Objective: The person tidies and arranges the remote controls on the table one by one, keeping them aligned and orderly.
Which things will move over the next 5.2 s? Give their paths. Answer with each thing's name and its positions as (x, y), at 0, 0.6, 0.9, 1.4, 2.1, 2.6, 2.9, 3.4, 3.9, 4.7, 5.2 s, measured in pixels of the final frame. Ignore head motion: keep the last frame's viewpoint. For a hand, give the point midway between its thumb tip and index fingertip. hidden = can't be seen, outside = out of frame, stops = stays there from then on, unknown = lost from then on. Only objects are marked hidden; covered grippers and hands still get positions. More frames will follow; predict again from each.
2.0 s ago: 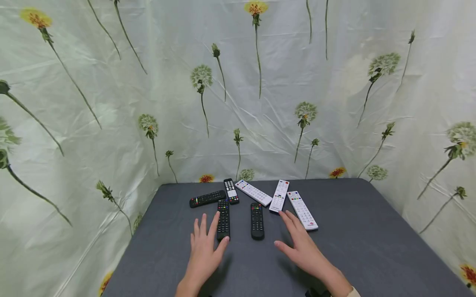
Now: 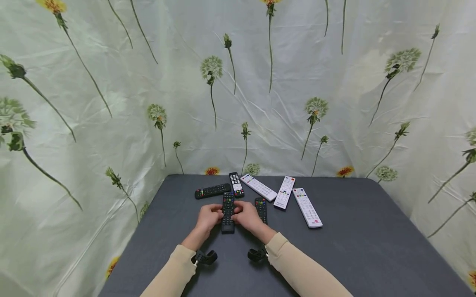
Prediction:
long black remote control: (228, 213) (228, 214) (225, 215) (215, 218) (197, 225) (189, 233) (185, 238) (186, 241) stops
left hand: (220, 212) (219, 214) (216, 214) (205, 214) (184, 223) (175, 230) (175, 234) (175, 236) (174, 236) (174, 236) (175, 232)
right hand: (230, 212) (231, 211) (228, 211) (220, 213) (204, 220) (195, 228) (194, 232) (194, 237) stops

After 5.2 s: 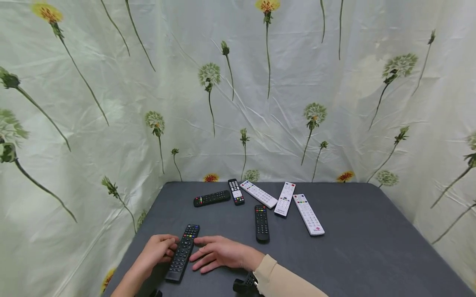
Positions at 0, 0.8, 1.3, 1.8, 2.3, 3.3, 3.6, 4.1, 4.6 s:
rounded black remote control: (212, 198) (212, 198) (212, 198) (210, 199) (211, 201) (208, 200) (208, 202) (208, 205) (210, 216)
left hand: (173, 241) (183, 203) (181, 199) (187, 200) (187, 203) (186, 200) (186, 199) (194, 202) (201, 213)
right hand: (194, 246) (218, 196) (224, 191) (222, 192) (224, 194) (220, 199) (218, 204) (214, 212) (215, 215)

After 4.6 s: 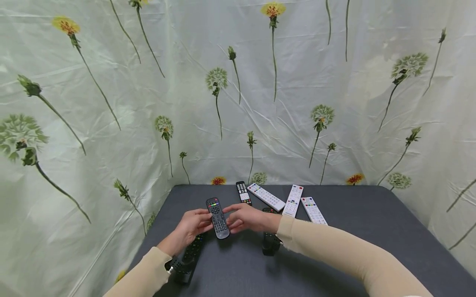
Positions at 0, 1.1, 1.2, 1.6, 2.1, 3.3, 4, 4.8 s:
rounded black remote control: (218, 218) (215, 247) stops
left hand: (208, 215) (206, 238) (205, 238) (204, 236) (203, 237) (203, 235) (219, 221) (234, 216)
right hand: (223, 218) (222, 245) (221, 246) (221, 248) (220, 249) (221, 249) (229, 235) (250, 220)

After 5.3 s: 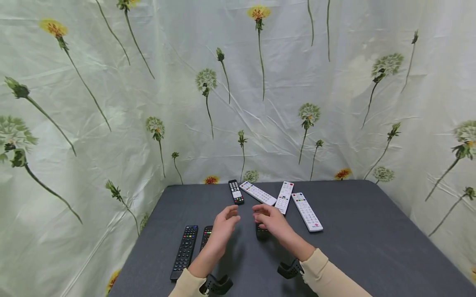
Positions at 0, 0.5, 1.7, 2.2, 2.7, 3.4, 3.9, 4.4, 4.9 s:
rounded black remote control: (262, 230) (262, 230) (256, 222) (255, 220) (254, 218) (253, 217) (252, 215) (243, 222) (232, 234)
left hand: (237, 212) (243, 211) (249, 223) (248, 221) (247, 218) (245, 216) (243, 214) (234, 219) (222, 224)
right hand: (252, 213) (260, 212) (259, 222) (257, 218) (256, 216) (256, 214) (255, 211) (248, 216) (239, 227)

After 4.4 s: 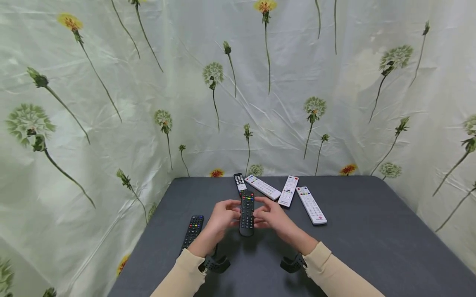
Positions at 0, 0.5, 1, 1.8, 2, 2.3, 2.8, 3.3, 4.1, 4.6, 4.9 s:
rounded black remote control: (247, 213) (237, 225) (235, 233) (233, 239) stops
black remote control with white buttons: (241, 184) (241, 184) (241, 184) (241, 184) (241, 184) (241, 184) (241, 184) (241, 184) (241, 184) (243, 191) (246, 193)
left hand: (238, 210) (227, 215) (223, 219) (219, 222) (219, 221) (221, 222) (223, 203) (228, 192) (229, 187) (234, 194) (236, 195)
right hand: (252, 207) (243, 218) (242, 228) (240, 234) (240, 234) (240, 235) (242, 229) (249, 199) (247, 192) (248, 196) (247, 201)

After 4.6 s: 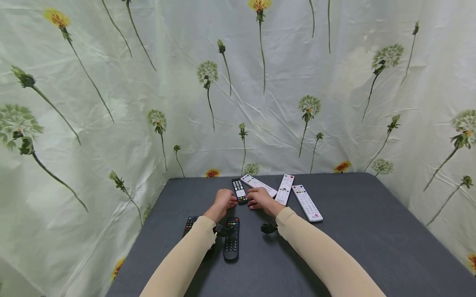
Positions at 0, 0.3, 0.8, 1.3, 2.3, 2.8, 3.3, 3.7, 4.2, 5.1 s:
black remote control with white buttons: (239, 191) (242, 193) (243, 192) (242, 194) (241, 197) (244, 192) (249, 199) (251, 210) (252, 224) (254, 235)
left hand: (230, 194) (233, 195) (221, 188) (228, 193) (234, 201) (236, 197) (240, 201) (239, 207) (242, 218) (240, 221)
right hand: (244, 195) (244, 200) (256, 194) (252, 197) (243, 199) (246, 196) (250, 200) (254, 206) (257, 219) (258, 231)

